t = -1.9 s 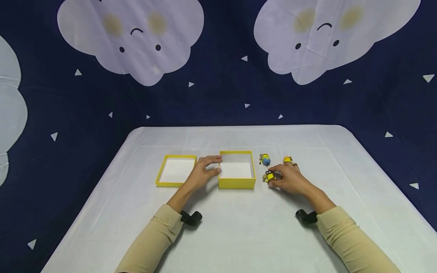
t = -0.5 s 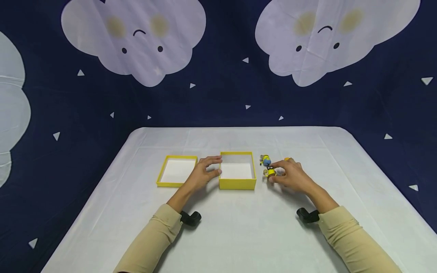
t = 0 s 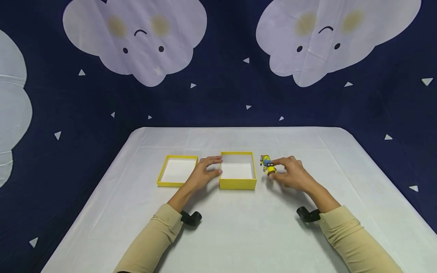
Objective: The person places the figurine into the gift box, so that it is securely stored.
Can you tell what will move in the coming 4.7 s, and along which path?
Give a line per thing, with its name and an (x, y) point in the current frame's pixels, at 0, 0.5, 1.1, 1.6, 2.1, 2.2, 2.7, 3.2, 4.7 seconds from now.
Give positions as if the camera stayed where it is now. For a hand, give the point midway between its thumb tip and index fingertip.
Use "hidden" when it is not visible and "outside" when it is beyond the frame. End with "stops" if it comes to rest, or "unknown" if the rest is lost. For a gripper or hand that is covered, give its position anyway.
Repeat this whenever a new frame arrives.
yellow minion figurine with black goggles: (271, 168) (271, 165) (268, 162) (264, 160) (258, 159) (257, 159) (251, 159) (246, 160) (235, 165)
right hand: (271, 170) (271, 166) (267, 163) (264, 161) (258, 160) (257, 160) (250, 160) (246, 161) (235, 165)

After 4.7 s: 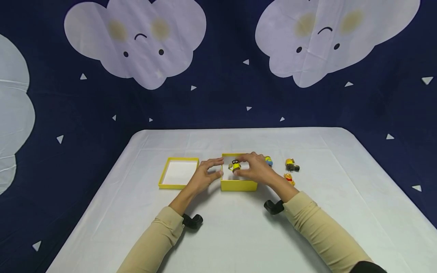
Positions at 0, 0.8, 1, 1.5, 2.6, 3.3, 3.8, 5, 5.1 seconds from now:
yellow minion figurine with black goggles: (236, 166) (233, 168) (231, 169) (230, 171) (230, 174) (229, 176) stops
right hand: (235, 167) (232, 170) (231, 170) (229, 171) (230, 176) (230, 178) (230, 178) (230, 173) (230, 173)

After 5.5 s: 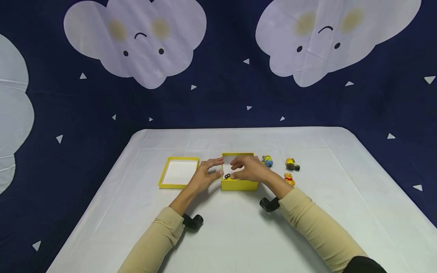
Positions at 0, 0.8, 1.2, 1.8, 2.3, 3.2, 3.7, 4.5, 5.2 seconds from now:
right hand: (231, 170) (240, 167) (247, 166) (258, 165) (270, 166) (285, 172) (287, 175) (289, 179) (289, 179)

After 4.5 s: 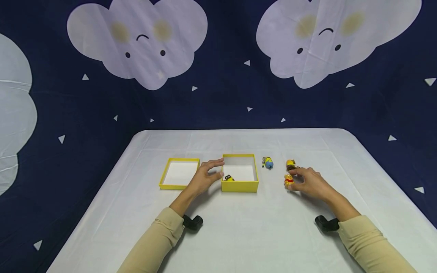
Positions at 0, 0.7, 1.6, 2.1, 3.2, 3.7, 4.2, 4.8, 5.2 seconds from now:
Winnie the Pooh figurine: (289, 181) (290, 181) (287, 177) (283, 172) (269, 165) (262, 164) (256, 166) (252, 167) (249, 169)
right hand: (289, 180) (289, 180) (287, 176) (283, 171) (269, 164) (262, 164) (257, 165) (251, 167) (249, 168)

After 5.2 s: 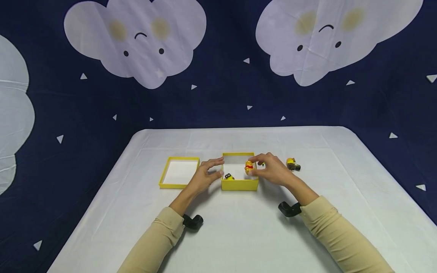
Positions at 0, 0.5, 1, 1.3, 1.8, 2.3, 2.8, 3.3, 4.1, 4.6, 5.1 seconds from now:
Winnie the Pooh figurine: (249, 168) (247, 169) (246, 171) (245, 171) (244, 172) (244, 173) stops
right hand: (249, 167) (247, 169) (246, 171) (245, 172) (244, 172) (244, 174) stops

